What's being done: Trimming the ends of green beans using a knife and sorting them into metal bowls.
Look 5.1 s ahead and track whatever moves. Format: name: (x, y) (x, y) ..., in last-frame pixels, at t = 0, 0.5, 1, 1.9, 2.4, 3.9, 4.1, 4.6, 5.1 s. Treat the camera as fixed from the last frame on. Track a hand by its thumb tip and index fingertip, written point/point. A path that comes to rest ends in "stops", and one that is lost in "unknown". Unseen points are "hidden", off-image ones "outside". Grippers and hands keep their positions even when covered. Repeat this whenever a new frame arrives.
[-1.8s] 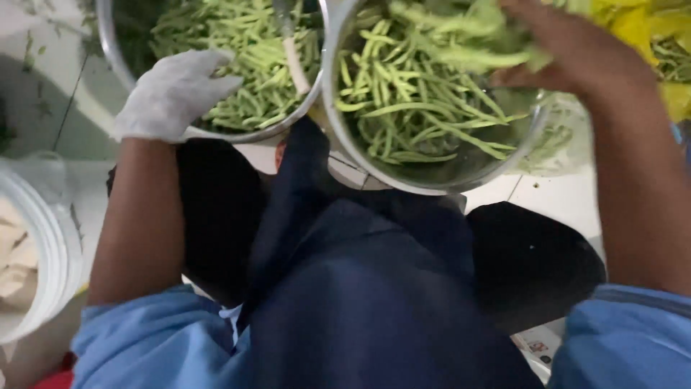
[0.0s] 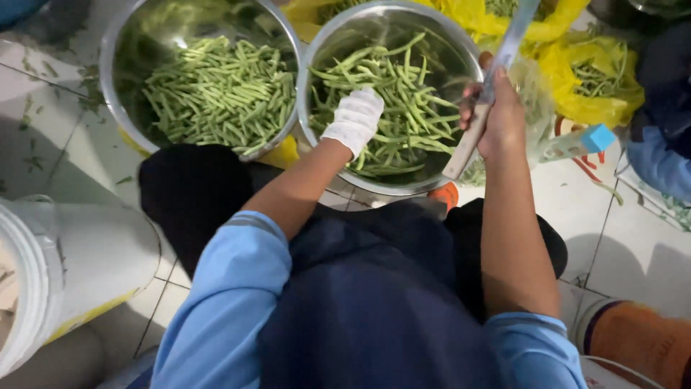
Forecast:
kitchen knife with pale handle: (491, 84) (410, 66) (413, 61) (419, 51) (415, 54) (449, 37) (410, 90) (434, 56) (415, 59)
green bean: hidden (386, 86) (375, 86) (300, 42) (243, 9) (317, 53) (356, 112) outside (324, 72)
left hand: (366, 94)/(357, 110) (369, 94)/(366, 93) (365, 98)/(368, 90) outside outside (324, 56)/(327, 39) (368, 90)/(370, 68) outside (328, 78)/(348, 82)
right hand: (501, 70)/(479, 62) (422, 80)/(419, 49) (405, 63)/(410, 64) (417, 57)/(407, 36) (416, 76)/(418, 44) (445, 63)/(445, 46) (420, 75)/(407, 57) (437, 57)/(423, 38) (410, 69)/(431, 28)

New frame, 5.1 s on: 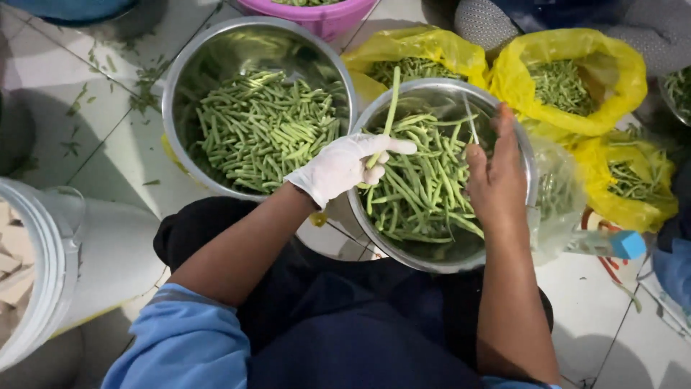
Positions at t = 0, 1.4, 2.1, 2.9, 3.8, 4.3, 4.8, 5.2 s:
kitchen knife with pale handle: (474, 135) (251, 88) (484, 121) (450, 150) (467, 139) (473, 135) (380, 121) (316, 85)
green bean: (387, 130) (274, 74) hidden hidden hidden hidden hidden hidden
green bean: hidden hidden hidden (414, 144) (384, 108) (396, 112) (385, 127) (308, 112)
left hand: (390, 138)/(406, 143) (287, 92)/(285, 82) (356, 115)/(356, 83) (408, 150)/(401, 142) (406, 119)/(407, 106) (408, 121)/(423, 106) (389, 141)/(375, 125) (307, 118)/(294, 101)
right hand: (473, 148)/(500, 115) (260, 93)/(257, 63) (497, 117)/(463, 124) (456, 178)/(473, 139) (469, 161)/(476, 129) (477, 145)/(446, 152) (397, 141)/(397, 104) (316, 93)/(325, 106)

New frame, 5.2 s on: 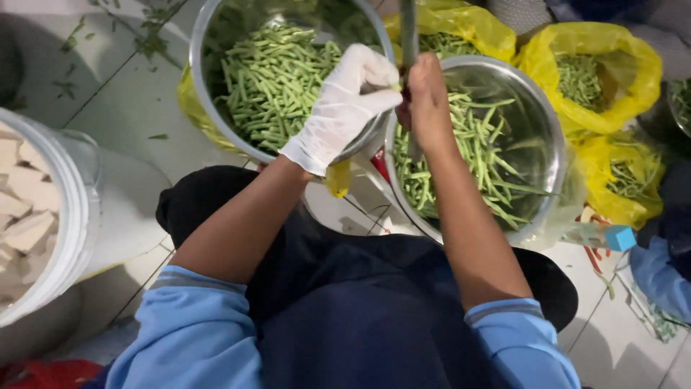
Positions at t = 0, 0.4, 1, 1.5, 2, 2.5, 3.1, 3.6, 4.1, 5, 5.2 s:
kitchen knife with pale handle: (409, 59) (504, 84) (566, 140) (511, 137) (550, 134) (538, 133) (601, 139) (533, 116) (449, 87) (590, 149) (506, 149)
green bean: hidden hidden hidden (476, 142) (481, 96) (495, 107) (489, 122) (460, 110) hidden hidden hidden
green bean: hidden hidden hidden hidden hidden hidden hidden hidden hidden (474, 139) (488, 156)
left hand: (394, 93)/(386, 74) (403, 79)/(416, 40) (440, 113)/(435, 122) (464, 147)/(465, 139) (498, 119)/(503, 102) (503, 121)/(515, 110) (477, 130)/(504, 114) (453, 129)/(469, 87) (384, 77)/(374, 32) (479, 144)/(463, 147) (485, 154)/(483, 153)
right hand: (415, 67)/(409, 82) (526, 66)/(488, 56) (566, 158)/(542, 149) (517, 148)/(510, 134) (564, 149)/(535, 118) (550, 138)/(510, 145) (598, 144)/(585, 136) (496, 131)/(485, 99) (470, 57)/(438, 101) (591, 164)/(563, 160) (523, 165)/(510, 137)

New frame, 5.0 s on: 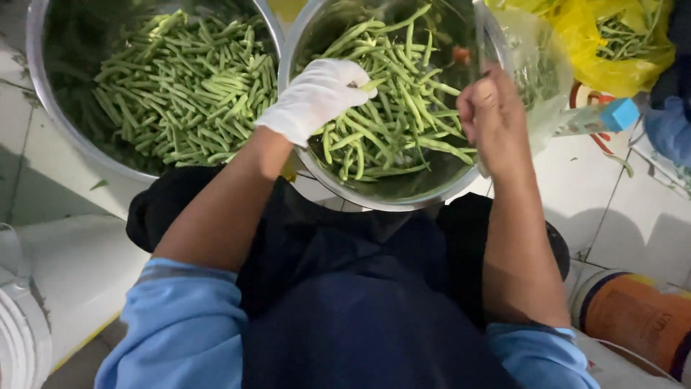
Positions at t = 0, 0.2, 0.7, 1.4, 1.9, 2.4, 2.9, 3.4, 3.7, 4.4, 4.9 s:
kitchen knife with pale handle: (482, 63) (382, 100) (405, 71) (367, 74) (471, 31) (480, 51) (402, 78) (363, 89) (417, 77) (396, 67) (244, 85)
green bean: (369, 85) (377, 108) (349, 52) (340, 84) hidden hidden hidden hidden hidden hidden hidden
green bean: hidden hidden hidden hidden hidden hidden (366, 110) (362, 109) (313, 57) (327, 63) hidden
left hand: (376, 90)/(364, 98) (372, 108)/(373, 105) (360, 67)/(357, 54) (339, 83)/(340, 60) (274, 88)/(255, 39) (346, 89)/(358, 87) (368, 119)/(371, 99) (367, 115)/(371, 106) (340, 67)/(332, 56) (338, 66)/(331, 50) (204, 51)/(114, 6)
right hand: (480, 87)/(463, 83) (400, 118)/(389, 79) (414, 90)/(399, 50) (374, 88)/(366, 99) (469, 41)/(475, 14) (483, 63)/(467, 51) (384, 89)/(382, 90) (372, 102)/(376, 92) (425, 79)/(400, 47) (402, 79)/(405, 30) (235, 42)/(225, 11)

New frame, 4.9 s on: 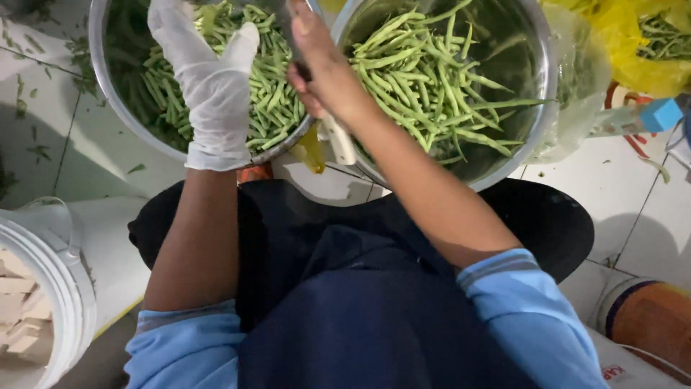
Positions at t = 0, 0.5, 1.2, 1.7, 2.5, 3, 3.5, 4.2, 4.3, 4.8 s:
kitchen knife with pale handle: (302, 67) (540, 66) (455, 66) (498, 53) (492, 29) (321, 61) (517, 64) (513, 43) (512, 40) (521, 52)
green bean: hidden hidden (421, 84) (386, 32) (427, 17) (285, 62) hidden hidden hidden hidden
green bean: hidden hidden hidden hidden hidden hidden hidden (425, 53) (428, 49) (429, 77)
left hand: (266, 34)/outside (386, 87)/(398, 83) (403, 95)/(404, 87) (414, 69)/(419, 53) (419, 60)/(435, 38) (289, 78)/(285, 56) (359, 36)/(341, 68) (387, 69)/(390, 69) (385, 73)/(390, 69) (411, 117)/(418, 106)
right hand: (304, 23)/outside (580, 27)/(518, 85) (469, 84)/(456, 64) (526, 34)/(467, 46) (487, 43)/outside (321, 37)/(320, 66) (550, 30)/(482, 36) (523, 60)/(503, 71) (519, 64)/(507, 30) (564, 27)/(497, 45)

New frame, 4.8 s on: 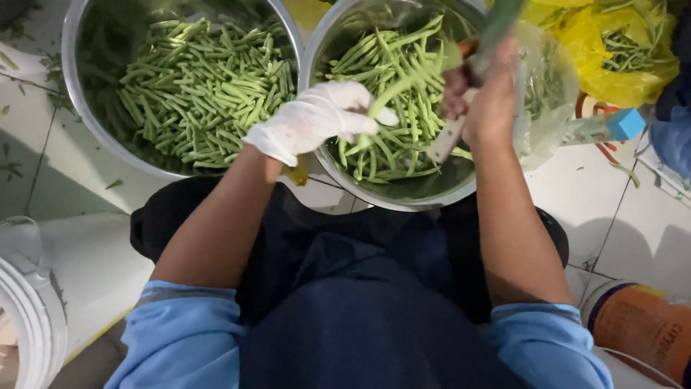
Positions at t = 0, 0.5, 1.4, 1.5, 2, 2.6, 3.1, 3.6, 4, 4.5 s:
kitchen knife with pale handle: (478, 67) (423, 57) (442, 42) (405, 37) (242, 13) (245, 39) (174, 71) (394, 62) (447, 54) (456, 56)
green bean: (394, 91) (344, 40) (330, 6) (323, 6) (220, 59) (207, 56) (207, 75) hidden hidden hidden
green bean: hidden hidden hidden hidden hidden hidden hidden hidden (409, 40) (407, 75)
left hand: (378, 129)/(386, 118) (391, 61)/(395, 32) (336, 50)/(345, 40) (317, 61)/(323, 51) (223, 85)/(223, 78) (211, 88)/(205, 78) (221, 92)/(216, 90) (333, 38)/(303, 67) (379, 61)/(377, 63) (408, 81)/(416, 77)
right hand: (513, 43)/(458, 60) (433, 82)/(415, 53) (449, 60)/(459, 22) (397, 67)/(389, 12) (231, 4)/(242, 21) (236, 45)/outside (192, 84)/(203, 75) (390, 18)/(375, 50) (460, 72)/(442, 48) (458, 55)/(441, 51)

